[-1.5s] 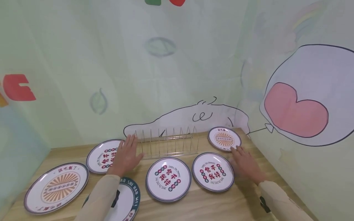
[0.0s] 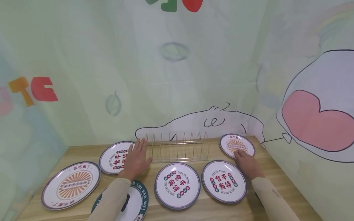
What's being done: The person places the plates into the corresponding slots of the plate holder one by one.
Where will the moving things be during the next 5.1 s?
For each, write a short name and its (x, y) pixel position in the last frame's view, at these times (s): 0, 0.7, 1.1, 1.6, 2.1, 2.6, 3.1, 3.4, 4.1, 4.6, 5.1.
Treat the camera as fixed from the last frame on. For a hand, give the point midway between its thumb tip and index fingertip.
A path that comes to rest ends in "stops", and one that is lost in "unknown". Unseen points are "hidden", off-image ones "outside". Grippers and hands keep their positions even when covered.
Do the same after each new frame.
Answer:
small orange sunburst plate: (237, 146) (238, 149) (239, 144) (224, 130) (187, 120) (154, 119) (148, 120) (148, 124) (148, 134) (146, 136) (145, 138)
right hand: (228, 155) (233, 160) (233, 153) (221, 145) (187, 135) (153, 134) (142, 135) (142, 137) (141, 147) (139, 149) (135, 152)

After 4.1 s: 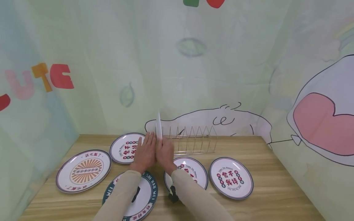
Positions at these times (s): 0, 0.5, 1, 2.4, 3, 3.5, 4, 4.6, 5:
white plate with red characters: (231, 178) (231, 178) (231, 178) (231, 178) (231, 178) (231, 178) (232, 176) (233, 174) (236, 162)
left hand: (151, 143) (150, 142) (146, 139) (150, 127) (149, 127) unknown
right hand: (151, 140) (149, 141) (146, 144) (177, 150) (214, 175) (212, 182) (214, 184) (220, 184) (225, 174)

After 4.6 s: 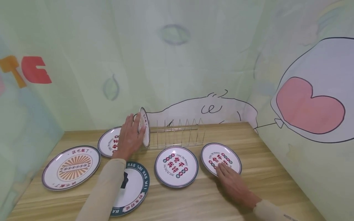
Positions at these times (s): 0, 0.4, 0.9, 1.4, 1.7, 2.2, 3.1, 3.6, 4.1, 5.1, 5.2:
white plate with red characters: (221, 160) (223, 148) (199, 116) (162, 105) (156, 105) (151, 113) (151, 122) (152, 123) (152, 124) stops
right hand: (209, 171) (214, 160) (190, 130) (157, 115) (150, 114) (143, 118) (140, 129) (140, 131) (145, 134) (168, 180) (168, 180)

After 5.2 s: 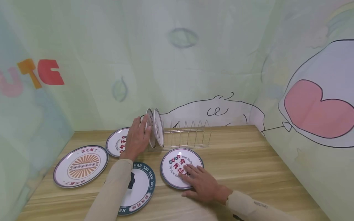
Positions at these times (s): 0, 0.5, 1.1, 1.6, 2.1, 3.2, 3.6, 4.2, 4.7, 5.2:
white plate with red characters: (182, 169) (182, 169) (183, 168) (184, 168) (184, 169) (179, 140) (172, 108) (166, 112) (166, 122) (166, 125)
right hand: (174, 181) (174, 181) (179, 179) (180, 179) (180, 180) (176, 153) (167, 117) (158, 120) (157, 131) (156, 133)

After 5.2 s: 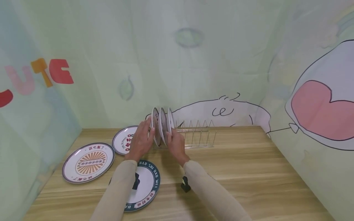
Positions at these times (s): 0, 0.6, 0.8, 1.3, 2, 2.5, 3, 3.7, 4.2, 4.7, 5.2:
teal-rimmed plate: (136, 185) (136, 185) (136, 185) (136, 185) (136, 185) (135, 185) (138, 180) (153, 169) (169, 142) (176, 120) (180, 119)
left hand: (147, 122) (147, 122) (146, 122) (140, 132) (129, 168) (127, 172) (130, 177) (141, 179) (157, 151) (172, 115) (180, 106)
right hand: (161, 132) (163, 135) (167, 135) (162, 147) (135, 190) (132, 199) (137, 191) (155, 180) (167, 156) (172, 134) (173, 127)

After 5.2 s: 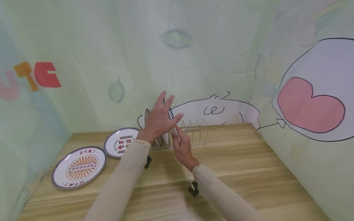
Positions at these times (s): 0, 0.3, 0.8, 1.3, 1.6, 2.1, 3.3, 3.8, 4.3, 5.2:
teal-rimmed plate: (172, 119) (173, 120) (174, 125) (173, 130) (172, 131) (172, 132) (173, 130) (172, 126) stops
left hand: (172, 106) (171, 106) (172, 110) (170, 116) (170, 117) (169, 116) (167, 115) (148, 118) (126, 140) (124, 151)
right hand: (166, 127) (164, 127) (165, 129) (164, 133) (164, 131) (164, 132) (169, 137) (168, 143) (170, 144) (197, 128)

